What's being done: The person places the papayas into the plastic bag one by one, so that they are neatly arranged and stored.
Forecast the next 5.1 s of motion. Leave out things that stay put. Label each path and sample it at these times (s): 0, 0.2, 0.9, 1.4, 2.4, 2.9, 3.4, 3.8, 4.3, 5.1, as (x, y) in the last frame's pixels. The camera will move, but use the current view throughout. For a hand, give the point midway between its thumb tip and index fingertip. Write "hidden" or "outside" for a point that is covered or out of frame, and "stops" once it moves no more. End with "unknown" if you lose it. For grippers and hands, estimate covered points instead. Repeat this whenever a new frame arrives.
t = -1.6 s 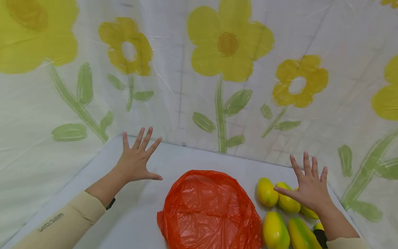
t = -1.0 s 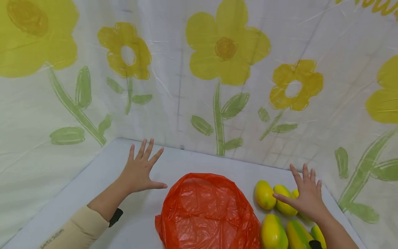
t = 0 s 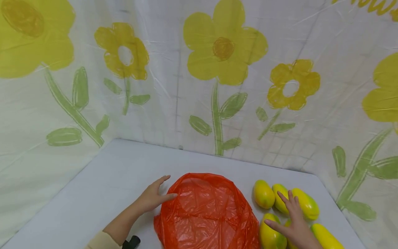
yellow-green papaya: (271, 232) (271, 232) (271, 232) (268, 229) (269, 221) (254, 195) (219, 184) (203, 183) (190, 185) (182, 193)
left hand: (171, 186) (172, 188) (172, 196) stops
right hand: (270, 206) (266, 212) (263, 216) (258, 219) (262, 212) (248, 186) (214, 175) (197, 174) (185, 176) (177, 186)

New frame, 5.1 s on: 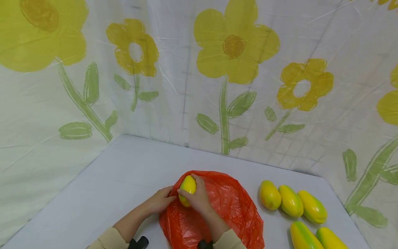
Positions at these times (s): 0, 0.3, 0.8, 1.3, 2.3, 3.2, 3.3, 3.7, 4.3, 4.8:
right hand: (183, 183) (182, 184) (183, 183) (184, 182) (188, 182) (224, 173) (229, 173) (252, 174) (265, 179) (260, 185)

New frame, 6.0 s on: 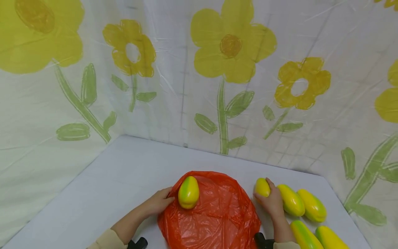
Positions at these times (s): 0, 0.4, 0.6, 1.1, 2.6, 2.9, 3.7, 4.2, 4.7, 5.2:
yellow-green papaya: (262, 192) (261, 191) (260, 191) (260, 190) (245, 179) (234, 179) (212, 180) (209, 185) (207, 189) (207, 189)
right hand: (259, 186) (258, 185) (257, 185) (256, 184) (241, 172) (230, 172) (208, 172) (205, 178) stops

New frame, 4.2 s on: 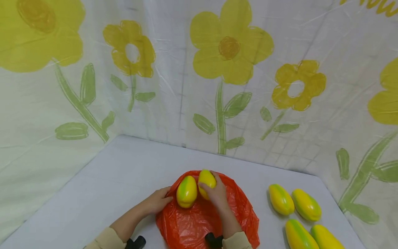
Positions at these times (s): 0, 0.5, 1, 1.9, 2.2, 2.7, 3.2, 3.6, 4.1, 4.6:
right hand: (203, 178) (201, 181) (201, 180) (222, 179) (233, 183) (259, 193) (285, 205) (290, 217) (293, 223) (290, 228)

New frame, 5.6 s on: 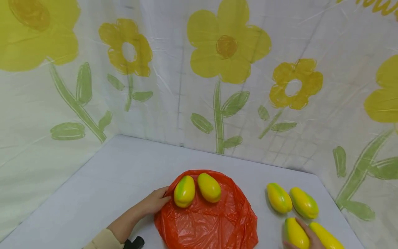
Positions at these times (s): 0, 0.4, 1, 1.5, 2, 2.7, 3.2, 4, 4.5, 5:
yellow-green papaya: (297, 234) (296, 234) (296, 232) (294, 229) (285, 213) (262, 188) (240, 177) (228, 178) (223, 185) (222, 188)
right hand: (288, 232) (287, 233) (287, 232) (285, 226) (277, 208) (255, 179) (234, 170) (222, 171) (217, 177) (216, 181)

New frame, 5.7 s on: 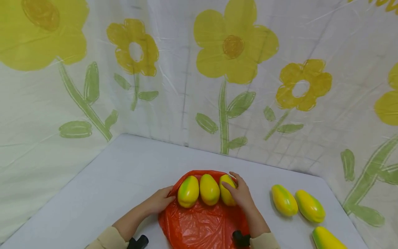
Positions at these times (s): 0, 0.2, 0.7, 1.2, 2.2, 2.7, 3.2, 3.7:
right hand: (223, 177) (227, 176) (242, 177) (266, 176) (274, 186) stops

